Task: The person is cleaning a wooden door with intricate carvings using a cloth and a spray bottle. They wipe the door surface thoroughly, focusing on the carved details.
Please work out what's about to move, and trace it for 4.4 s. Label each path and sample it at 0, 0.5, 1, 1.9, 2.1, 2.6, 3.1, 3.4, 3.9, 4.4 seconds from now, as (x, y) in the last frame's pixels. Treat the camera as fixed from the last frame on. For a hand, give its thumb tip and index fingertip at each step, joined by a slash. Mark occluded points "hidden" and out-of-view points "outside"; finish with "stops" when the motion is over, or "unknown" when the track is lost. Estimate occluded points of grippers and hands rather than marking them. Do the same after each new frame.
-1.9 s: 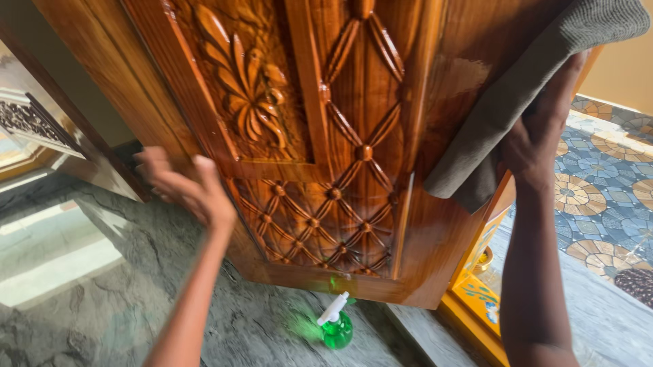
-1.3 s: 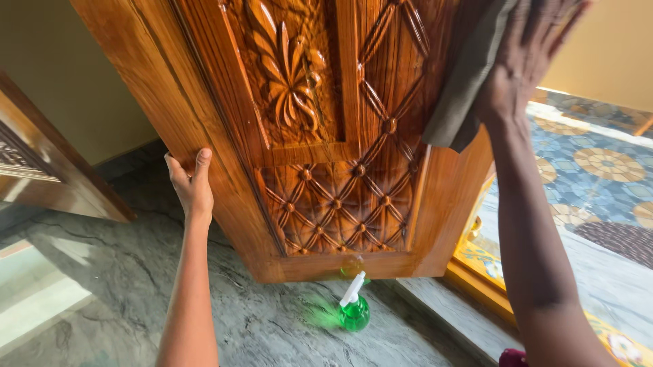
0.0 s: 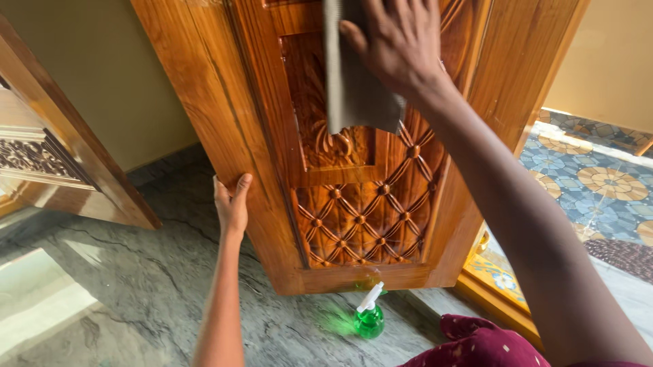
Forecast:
grey cleaning cloth: (359, 71) (262, 104) (388, 112) (410, 175) (410, 206) (413, 184) (388, 121) (279, 134) (315, 157) (394, 214)
left hand: (246, 175)/(232, 163) (241, 178)/(222, 162) (239, 180)/(223, 163) (241, 181)/(217, 174) (281, 192)/(247, 188) (424, 197)/(414, 170) (413, 134)/(399, 102) (302, 145)/(265, 123) (334, 160)/(325, 158) (383, 206)/(390, 188)
right hand: (345, 26)/outside (253, 142)/(224, 97) (379, 77)/(366, 36) (391, 192)/(391, 156) (404, 222)/(388, 198) (435, 169)/(435, 163) (465, 149)/(473, 119) (470, 148)/(474, 119) (470, 153)/(476, 132) (395, 215)/(393, 193)

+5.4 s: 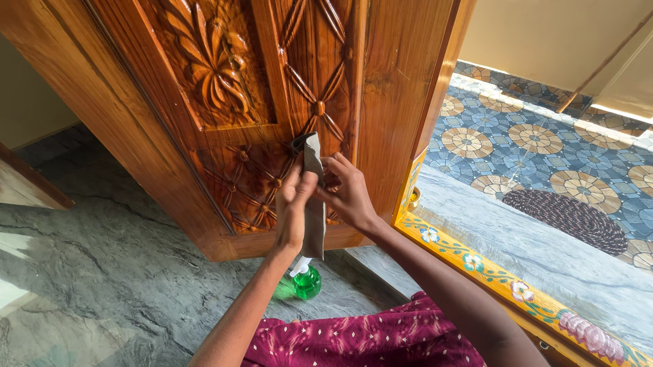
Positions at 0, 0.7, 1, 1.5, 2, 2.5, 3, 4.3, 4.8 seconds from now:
grey cleaning cloth: (313, 194) (314, 196) (300, 192) (326, 247) (323, 221) (324, 204) (296, 187) (368, 69) (237, 72)
left hand: (309, 177)/(312, 159) (289, 170)/(303, 182) (251, 160)/(263, 162) (294, 237)/(285, 210) (278, 223)/(281, 200) (270, 201)/(271, 194) (249, 166)/(246, 151) (400, 75)/(410, 37) (274, 85)/(244, 34)
right hand: (311, 187)/(314, 165) (313, 178)/(314, 170) (355, 145)/(354, 143) (349, 216)/(341, 191) (368, 205)/(359, 175) (372, 186)/(371, 176) (349, 201)/(351, 193) (432, 81)/(423, 80) (420, 95)/(431, 70)

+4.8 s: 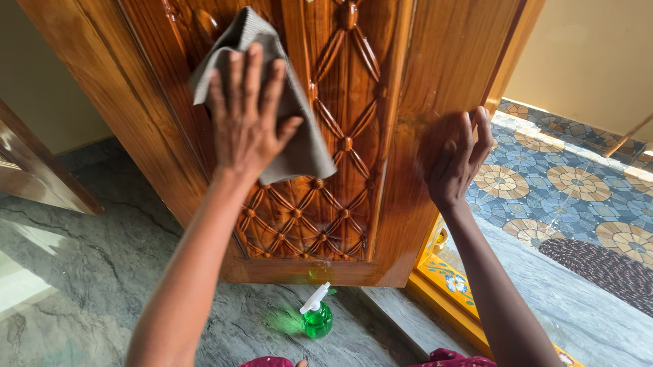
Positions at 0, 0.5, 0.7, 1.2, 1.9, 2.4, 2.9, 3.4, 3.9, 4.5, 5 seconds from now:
grey cleaning cloth: (265, 102) (174, 102) (136, 118) (172, 127) (250, 91) (123, 92) (191, 178) (296, 166) (333, 88) (444, 103) (386, 75)
left hand: (300, 117)/(276, 67) (210, 105)/(148, 72) (181, 116)/(115, 89) (207, 125)/(151, 100) (286, 91)/(253, 33) (170, 85)/(95, 56) (218, 162)/(168, 150) (329, 176)/(302, 141) (372, 95)/(345, 41) (468, 145)/(484, 102) (433, 88)/(421, 11)
right hand: (450, 139)/(465, 115) (413, 154)/(434, 122) (411, 153)/(432, 121) (412, 153)/(433, 121) (410, 153)/(431, 122) (419, 152)/(437, 123) (419, 154)/(436, 125) (418, 154)/(435, 126) (412, 155)/(429, 128) (399, 187)/(438, 156) (404, 163)/(436, 137)

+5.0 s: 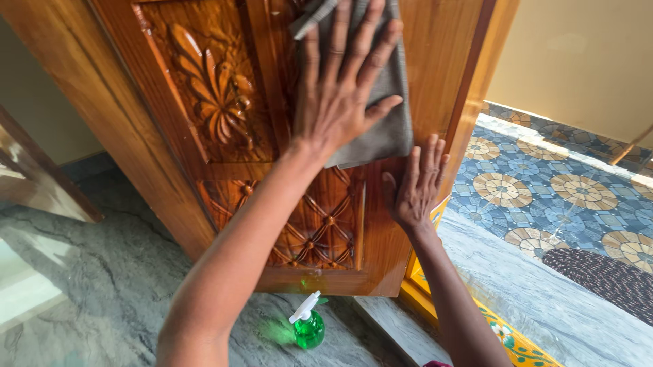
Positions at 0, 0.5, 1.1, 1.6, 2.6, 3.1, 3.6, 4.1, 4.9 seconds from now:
grey cleaning cloth: (362, 87) (168, 99) (172, 192) (271, 183) (138, 115) (254, 112) (405, 118) (390, 79) (391, 144)
left hand: (408, 98)/(393, 25) (215, 112)/(163, 40) (193, 189)/(145, 164) (295, 198)/(268, 160) (147, 186)/(166, 202) (138, 176)/(156, 183) (260, 253)/(264, 247) outside outside
right hand: (388, 172)/(418, 146) (390, 168)/(412, 140) (390, 169)/(413, 141) (314, 194)/(313, 184) (129, 159)/(79, 115) (226, 129)/(206, 81) (382, 137)/(403, 99) (367, 84)/(377, 22) (356, 168)/(346, 127)

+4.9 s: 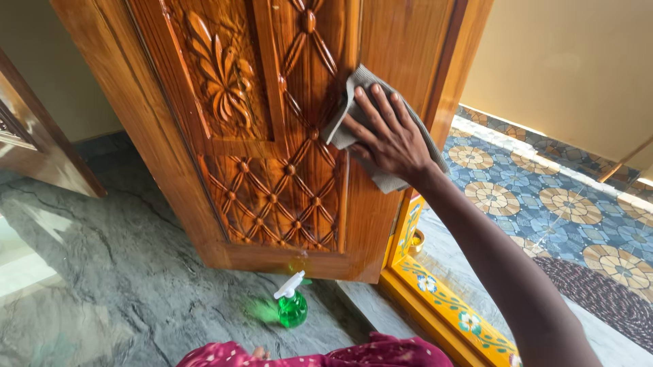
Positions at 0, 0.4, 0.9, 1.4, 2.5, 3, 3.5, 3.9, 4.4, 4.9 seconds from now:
grey cleaning cloth: (380, 127) (383, 101) (325, 195) (385, 67) (399, 121) (366, 140) (306, 198) (304, 205) (394, 161) (335, 164)
left hand: (332, 342)/(330, 337) (242, 151)/(226, 134) (239, 133)/(210, 106) (238, 135)/(212, 107) (236, 135)/(212, 108) (245, 141)/(211, 110) (245, 138)/(212, 110) (245, 142)/(214, 111) (255, 156)/(236, 126) (279, 180)/(278, 147)
right hand: (347, 148)/(341, 109) (349, 122)/(346, 80) (310, 202)/(287, 191) (354, 77)/(385, 18) (370, 138)/(389, 96) (344, 152)/(346, 120) (291, 215)/(269, 195) (293, 222)/(270, 201) (374, 173)/(389, 143) (316, 180)/(319, 150)

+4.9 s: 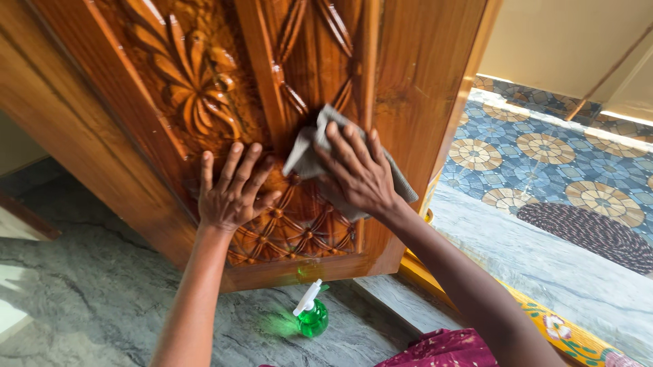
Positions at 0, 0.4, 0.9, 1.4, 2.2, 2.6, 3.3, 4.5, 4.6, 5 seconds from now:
grey cleaning cloth: (342, 163) (325, 215) (312, 200) (280, 195) (157, 202) (257, 193) (155, 205) (236, 266) (232, 260) (253, 245)
left hand: (280, 194)/(271, 158) (281, 201)/(268, 157) (312, 245)/(290, 212) (314, 197)/(281, 164) (176, 191)/(131, 172) (303, 194)/(260, 164) (179, 194)/(136, 173) (258, 252)/(227, 235) (252, 236)/(215, 228) (268, 238)/(240, 219)
right hand: (322, 185)/(320, 150) (311, 239)/(291, 214) (292, 218)/(275, 189) (344, 156)/(353, 114) (344, 157)/(354, 117) (347, 158)/(356, 117) (348, 157)/(358, 119) (341, 199)/(337, 181) stops

